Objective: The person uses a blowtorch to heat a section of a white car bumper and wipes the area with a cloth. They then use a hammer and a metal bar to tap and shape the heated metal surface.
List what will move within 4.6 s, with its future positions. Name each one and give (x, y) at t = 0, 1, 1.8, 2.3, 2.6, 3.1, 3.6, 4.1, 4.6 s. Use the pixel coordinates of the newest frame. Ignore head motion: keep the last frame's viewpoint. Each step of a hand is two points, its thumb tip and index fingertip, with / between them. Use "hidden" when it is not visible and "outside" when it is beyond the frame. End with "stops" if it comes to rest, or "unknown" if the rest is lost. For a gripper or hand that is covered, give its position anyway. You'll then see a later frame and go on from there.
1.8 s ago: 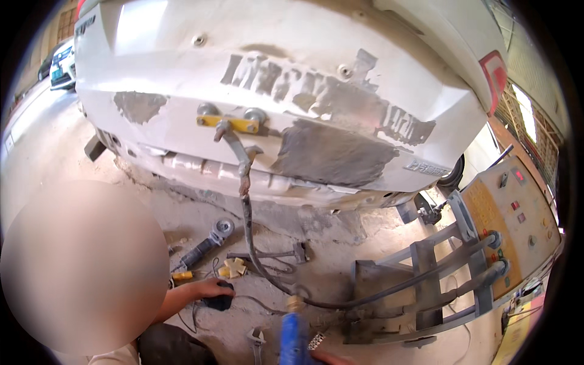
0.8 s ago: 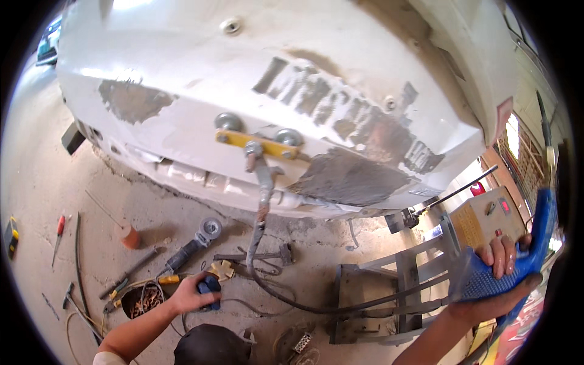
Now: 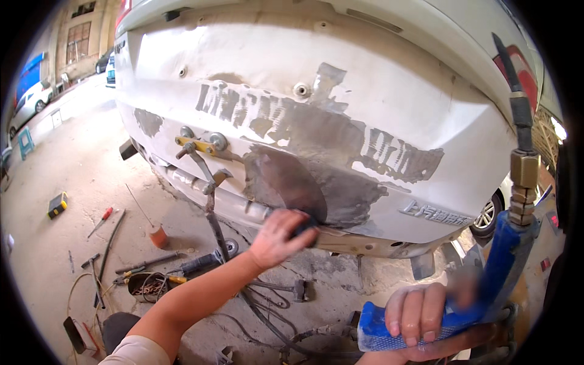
blue welding gun: (502, 260) (365, 288) (363, 274) (364, 273) (366, 273) (384, 276) (399, 286) (391, 284) (367, 284)
dark blue cloth: (304, 228) (289, 297) (265, 318) (264, 320) (265, 321) (276, 296) (291, 214) (288, 178) (283, 258)
left hand: (301, 234)/(315, 226) (283, 315)/(303, 290) (257, 330)/(278, 310) (255, 331)/(276, 312) (255, 332)/(278, 313) (274, 312)/(287, 284) (286, 226)/(297, 211) (288, 204)/(289, 174) (276, 275)/(285, 249)
right hand: (499, 323)/(465, 295) (352, 319)/(346, 305) (348, 305)/(345, 293) (348, 303)/(345, 291) (350, 303)/(347, 291) (367, 308)/(357, 294) (378, 323)/(369, 300) (370, 321)/(362, 301) (347, 311)/(346, 298)

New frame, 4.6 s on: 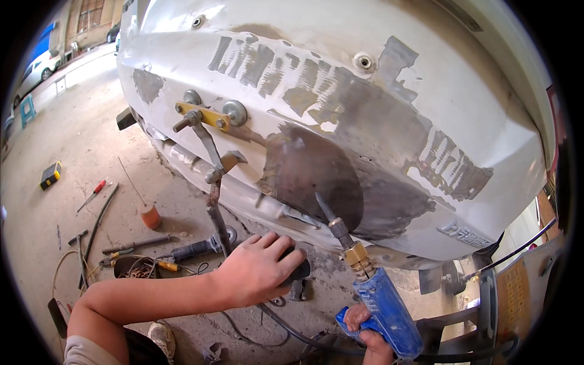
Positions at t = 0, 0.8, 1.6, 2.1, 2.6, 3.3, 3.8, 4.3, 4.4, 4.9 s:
blue welding gun: (386, 304) (381, 289) (383, 287) (385, 288) (413, 305) (411, 306) (403, 306) (388, 300) stops
dark blue cloth: (294, 266) (291, 284) (289, 284) (291, 285) (307, 193) (313, 182) (290, 224) (283, 245) stops
left hand: (284, 285)/(298, 256) (283, 296)/(296, 270) (281, 295)/(293, 272) (288, 292)/(296, 272) (303, 214)/(320, 189) (309, 206)/(321, 170) (285, 239)/(301, 217) (277, 259)/(292, 238) (276, 260)/(293, 238) (278, 258)/(294, 242)
right hand: (361, 332)/(360, 316) (358, 321)/(357, 305) (364, 321)/(360, 305) (361, 322)/(363, 305) (387, 341)/(380, 320) (384, 341)/(378, 321) (380, 339)/(374, 317) (364, 327)/(365, 312) stops

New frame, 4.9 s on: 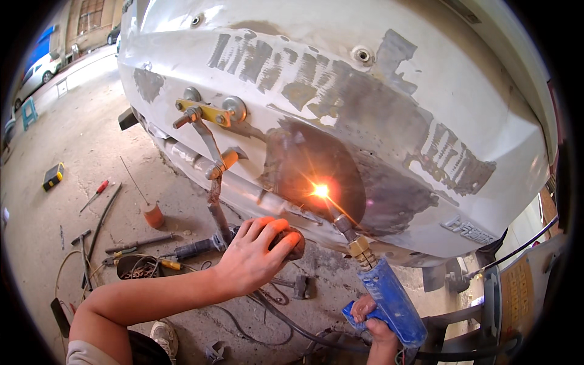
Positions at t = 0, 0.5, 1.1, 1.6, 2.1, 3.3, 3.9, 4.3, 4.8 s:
blue welding gun: (390, 294) (394, 294) (395, 295) (391, 290) (391, 290) (428, 304) stops
dark blue cloth: (287, 243) (290, 242) (292, 244) (291, 247) (290, 249) (326, 186) (318, 198) (317, 200) (327, 162)
left hand: (281, 256)/(296, 239) (288, 255)/(299, 238) (289, 257)/(301, 240) (291, 259)/(303, 242) (288, 259)/(302, 244) (320, 198)/(341, 180) (311, 213)/(331, 192) (310, 214)/(332, 196) (316, 188)/(338, 165)
right hand: (366, 323)/(369, 308) (369, 321)/(370, 309) (370, 322)/(373, 309) (366, 318)/(370, 306) (362, 316)/(369, 307) (400, 338)/(394, 318) (401, 343)/(393, 324) stops

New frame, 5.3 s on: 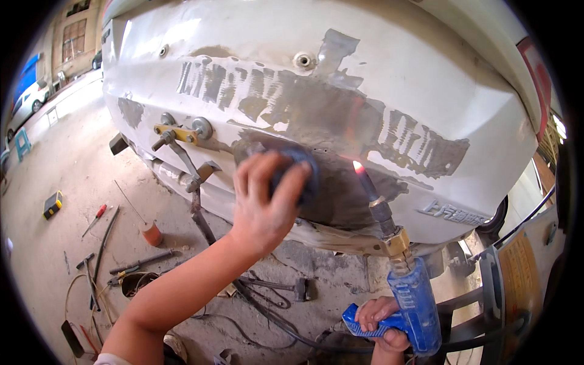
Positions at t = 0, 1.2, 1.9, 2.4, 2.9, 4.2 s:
blue welding gun: (413, 297) (386, 298) (380, 293) (393, 295) (336, 324) (269, 305)
dark blue cloth: (295, 178) (279, 245) (282, 290) (149, 294) (117, 307) (115, 294)
left hand: (295, 200)/(305, 175) (272, 259)/(290, 242) (282, 303)/(290, 280) (159, 290)/(157, 286) (115, 295)/(114, 295) (114, 287)/(107, 282)
right hand: (387, 336)/(379, 317) (360, 329)/(360, 311) (354, 326)/(351, 304) (356, 337)/(355, 311) (273, 324)/(277, 303) (261, 318)/(274, 304)

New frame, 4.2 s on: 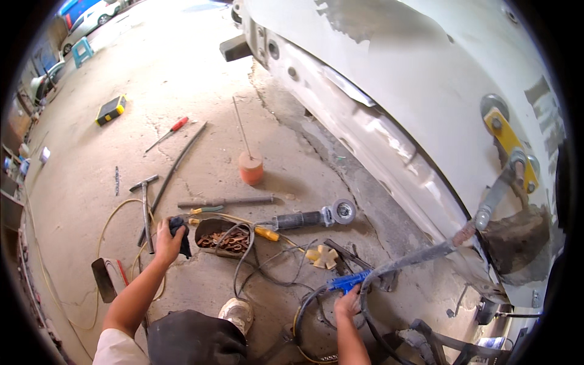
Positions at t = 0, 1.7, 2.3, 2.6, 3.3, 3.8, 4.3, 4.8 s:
blue welding gun: (349, 281) (382, 298) stops
dark blue cloth: (180, 235) (199, 212) stops
left hand: (182, 228)/(173, 218) (280, 264)/(289, 251) (283, 274)/(292, 260) (278, 267)/(283, 257) (281, 273)/(288, 259) (280, 275)/(288, 260) (280, 272)/(286, 260) (287, 275)/(291, 261)
right hand: (341, 294)/(359, 284) (495, 208)/(527, 173) (459, 231)/(494, 207) (481, 208)/(516, 181) unknown

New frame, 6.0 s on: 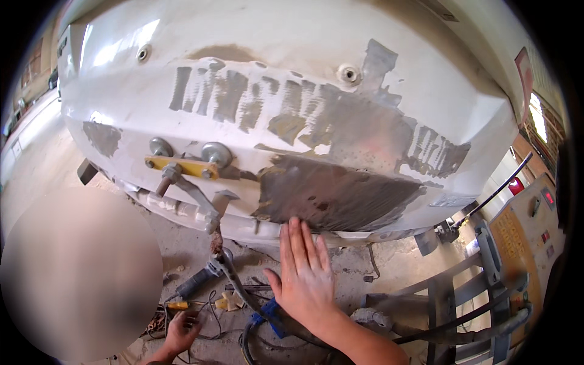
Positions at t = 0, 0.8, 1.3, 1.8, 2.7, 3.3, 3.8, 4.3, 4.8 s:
blue welding gun: (266, 312) (270, 306) (265, 314) (218, 334) (363, 288) (361, 282) (361, 284) (362, 277) (408, 286)
dark blue cloth: (121, 310) (121, 310) (121, 310) (124, 306) (140, 329) (162, 333) (169, 336) (209, 349) (286, 257)
left hand: (200, 327)/(196, 317) (208, 341)/(205, 331) (153, 341)/(148, 332) (123, 307)/(112, 299) (114, 321)/(131, 315) (157, 343)/(139, 323) (144, 328)/(160, 322) (192, 344)/(199, 322) (274, 275)/(276, 242)
right hand: (267, 273)/(284, 231) (267, 333)/(280, 316) (258, 329)/(268, 317) (218, 356)/(216, 344) (355, 328)/(344, 315) (353, 319)/(345, 306) (353, 316)/(345, 305) (357, 314)/(347, 302) (397, 328)/(387, 311)

